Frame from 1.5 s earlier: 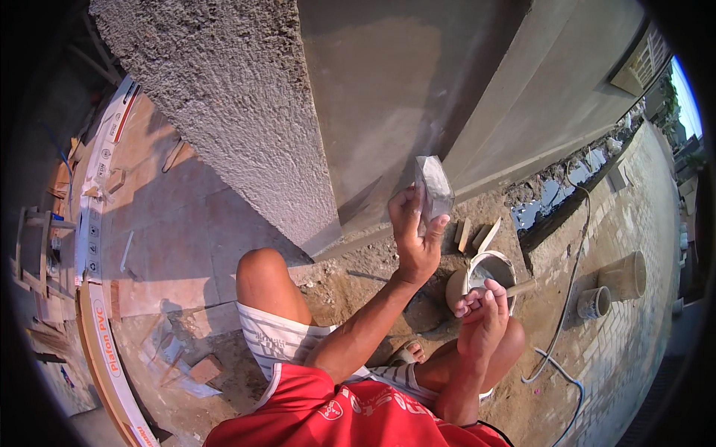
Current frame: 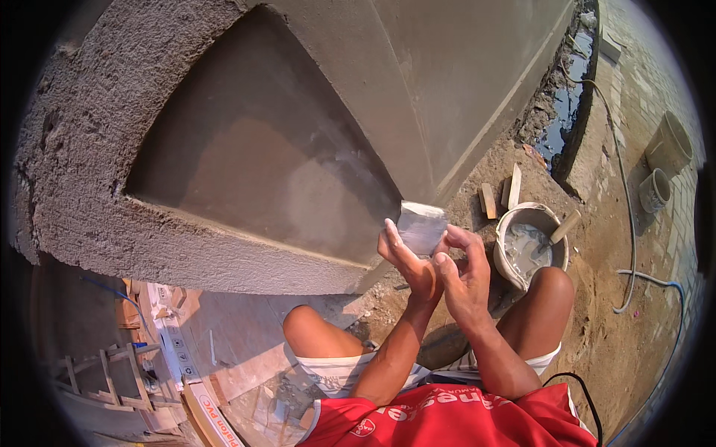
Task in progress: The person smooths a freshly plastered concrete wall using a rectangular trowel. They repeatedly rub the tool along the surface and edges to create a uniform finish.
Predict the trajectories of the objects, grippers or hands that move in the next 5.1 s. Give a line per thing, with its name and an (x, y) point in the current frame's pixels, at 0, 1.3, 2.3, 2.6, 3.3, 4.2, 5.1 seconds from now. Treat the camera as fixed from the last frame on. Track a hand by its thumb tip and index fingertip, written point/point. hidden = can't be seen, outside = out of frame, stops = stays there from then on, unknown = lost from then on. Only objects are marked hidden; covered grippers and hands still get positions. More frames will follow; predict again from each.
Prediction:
small shiny metal trowel: (421, 228) (446, 156) (421, 176) (406, 163) (387, 139) (416, 191) (463, 174)
left hand: (445, 238)/(387, 222) (362, 307)/(335, 288) (390, 337)/(379, 308) (379, 340)/(368, 312) (382, 349)/(373, 320) (387, 330)/(383, 302) (402, 329)/(401, 301)
right hand: (444, 256)/(452, 229) (439, 155)/(464, 131) (451, 201)/(407, 185) (436, 190)/(394, 172) (413, 178)/(376, 158) (427, 216)/(416, 185) (460, 178)/(481, 156)

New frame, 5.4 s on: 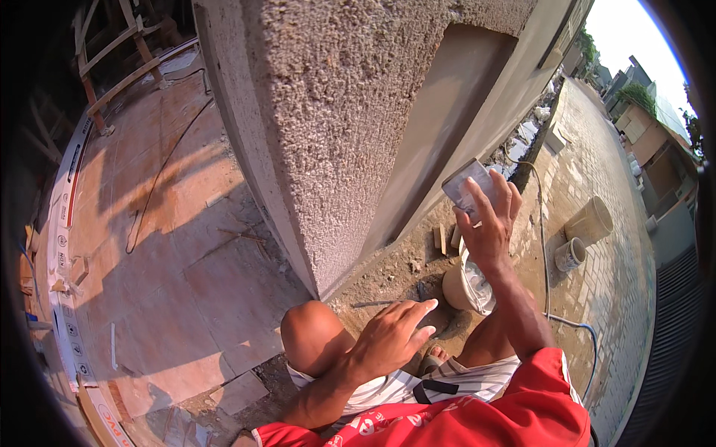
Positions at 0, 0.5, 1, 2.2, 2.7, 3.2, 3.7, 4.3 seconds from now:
small shiny metal trowel: (468, 187) (441, 184) (492, 156) (409, 226) (417, 222) (430, 61) (485, 126) (392, 304)
left hand: (432, 332)/(434, 304) (431, 349)/(433, 318) (430, 348)/(432, 318) (443, 243)/(414, 199) (428, 206)/(400, 173) (416, 219)/(394, 185) (439, 228)/(420, 185) (396, 327)/(395, 315)
right hand: (467, 213)/(475, 183) (444, 214)/(435, 189) (473, 177)/(507, 148) (427, 221)/(441, 212) (453, 220)/(459, 213) (491, 95)/(532, 68) (532, 144)/(537, 132) (438, 263)/(441, 264)

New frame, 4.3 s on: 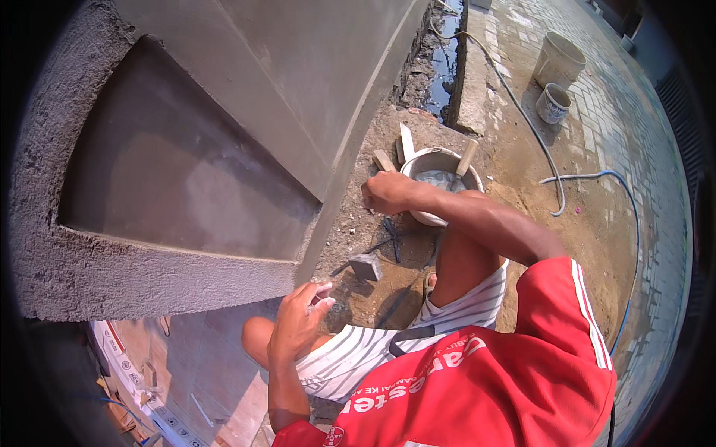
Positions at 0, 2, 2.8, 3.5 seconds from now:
rectangular wooden float with block handle: (384, 163) (568, 325) hidden (616, 328)
left hand: (331, 301)/(329, 289) (464, 369)/(429, 312) unknown
right hand: (362, 207)/(372, 203) (567, 282)/(557, 301) unknown

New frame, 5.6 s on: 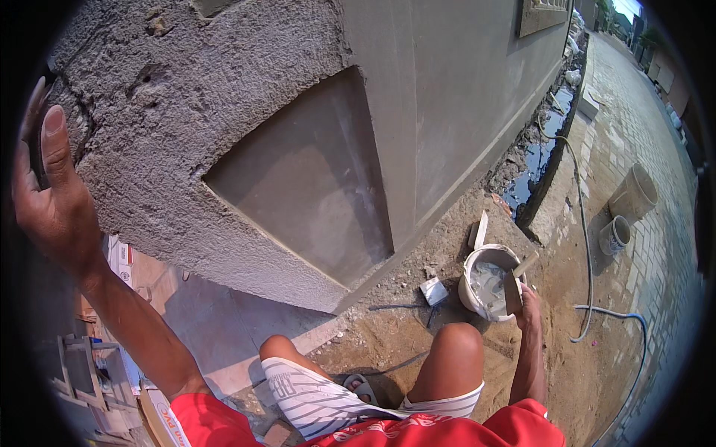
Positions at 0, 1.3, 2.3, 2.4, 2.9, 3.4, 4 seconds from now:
rectangular wooden float with block handle: (514, 293) (424, 70) (408, 124) (393, 93) (405, 205) (375, 278) (344, 138)
right hand: (520, 293)/(515, 281) (440, 83)/(422, 60) (404, 129)/(421, 97) (394, 109)/(414, 73) (418, 201)/(409, 173) (395, 256)/(359, 245) (372, 232)/(363, 230)

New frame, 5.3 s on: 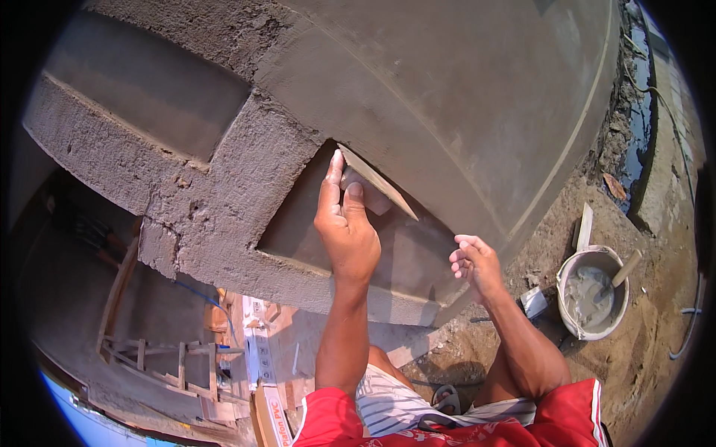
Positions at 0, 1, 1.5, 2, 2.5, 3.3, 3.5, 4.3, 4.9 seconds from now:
rectangular wooden float with block handle: (375, 186) (378, 200) (400, 199) (386, 202) (423, 216) (448, 236) (406, 124) (474, 215) (540, 258)
left hand: (353, 184)/(339, 155) (362, 197)/(348, 166) (377, 194)/(369, 164) (367, 199)/(356, 170) (401, 211)/(391, 184) (417, 287)/(417, 251) (428, 308)/(426, 276) (458, 319)/(460, 295) (288, 299)/(244, 305)
right hand: (463, 243)/(456, 239) (475, 245)/(469, 239) (473, 245)/(467, 239) (479, 243)/(473, 237) (482, 242)/(476, 237) (452, 240)/(459, 194) (415, 137)/(410, 85) (479, 214)/(482, 182) (544, 262)/(550, 238)

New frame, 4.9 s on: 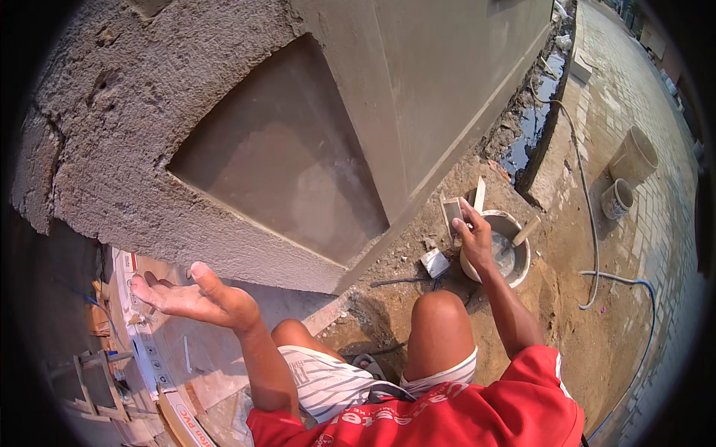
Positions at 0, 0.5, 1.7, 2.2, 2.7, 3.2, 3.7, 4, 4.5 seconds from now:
rectangular wooden float with block handle: (453, 217) (496, 263) (474, 259) (486, 260) (447, 160) (371, 69) (384, 64) (388, 101) (391, 115)
left hand: (197, 263)/(137, 281) (172, 246)/(123, 273) (169, 233)/(118, 266) (170, 242)/(121, 272) (208, 243)/(151, 266) (225, 243)/(166, 264) (225, 244)/(168, 266) stops
right hand: (457, 220)/(463, 198) (502, 256)/(497, 253) (482, 254)/(478, 252) (494, 255)/(487, 253) (454, 177)/(453, 143) (398, 84)/(377, 57) (396, 76)/(398, 41) (392, 107)/(399, 76) (401, 120)/(405, 90)

